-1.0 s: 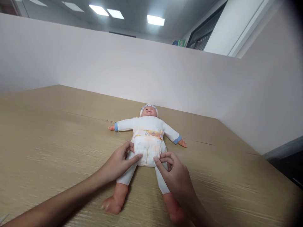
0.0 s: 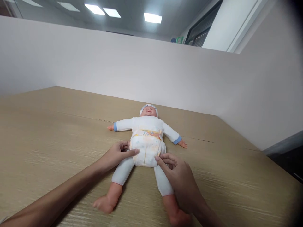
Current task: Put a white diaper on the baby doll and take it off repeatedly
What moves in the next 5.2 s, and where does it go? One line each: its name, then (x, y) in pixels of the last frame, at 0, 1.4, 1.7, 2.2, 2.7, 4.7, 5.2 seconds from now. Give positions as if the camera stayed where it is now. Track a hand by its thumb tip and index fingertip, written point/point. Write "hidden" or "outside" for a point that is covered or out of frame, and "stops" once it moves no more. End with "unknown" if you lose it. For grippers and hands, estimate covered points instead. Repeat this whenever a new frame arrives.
baby doll in white outfit: (147, 134) (147, 134) (147, 134) (147, 134) (147, 134) outside outside
white diaper with orange print: (146, 148) (146, 148) (146, 148) (147, 148) (146, 148) hidden outside
left hand: (140, 150)/(138, 150) (138, 150)/(143, 146) (138, 150)/(142, 145) (137, 152)/(139, 148) (134, 149)/(132, 150) unknown
right hand: (156, 155)/(157, 160) (153, 157)/(152, 160) (154, 158)/(154, 161) (154, 157)/(157, 164) (156, 158)/(157, 160) outside outside

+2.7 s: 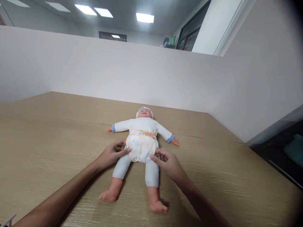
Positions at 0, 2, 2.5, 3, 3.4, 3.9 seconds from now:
baby doll in white outfit: (143, 134) outside outside outside outside outside
white diaper with orange print: (142, 146) hidden outside outside outside outside
right hand: (150, 155)/(152, 157) outside/(190, 211) outside outside outside outside

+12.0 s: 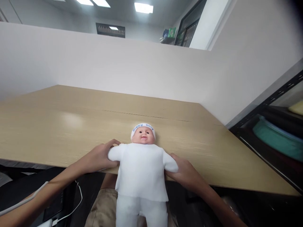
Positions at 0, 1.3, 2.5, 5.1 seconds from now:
baby doll in white outfit: (142, 180) (142, 117) (141, 109) (141, 109)
left hand: (117, 162)/(120, 148) (128, 116)/(123, 112) (122, 111)/(122, 106) unknown
right hand: (165, 167)/(163, 162) (157, 119)/(158, 119) (160, 116)/(159, 109) unknown

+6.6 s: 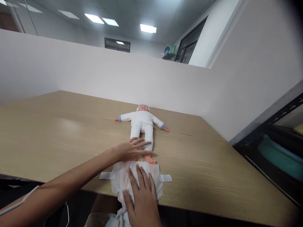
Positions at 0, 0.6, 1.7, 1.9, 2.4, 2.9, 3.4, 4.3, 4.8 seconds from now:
baby doll in white outfit: (142, 122) (142, 121) (144, 116) (144, 116) (140, 119) (140, 121) (140, 121) (140, 126) (140, 126)
white diaper with orange print: (135, 189) (136, 178) (138, 146) (138, 143) (137, 140) (137, 140) (137, 140) (137, 145) (139, 129)
left hand: (136, 154)/(153, 152) (147, 145)/(154, 142) (148, 119)/(152, 112) (148, 118)/(152, 112) (147, 134)/(151, 126) (122, 143)/(129, 139) (120, 143)/(130, 141) (126, 148)/(128, 149) (137, 117)/(135, 120)
right hand: (126, 190)/(127, 169) (129, 180)/(129, 161) unknown

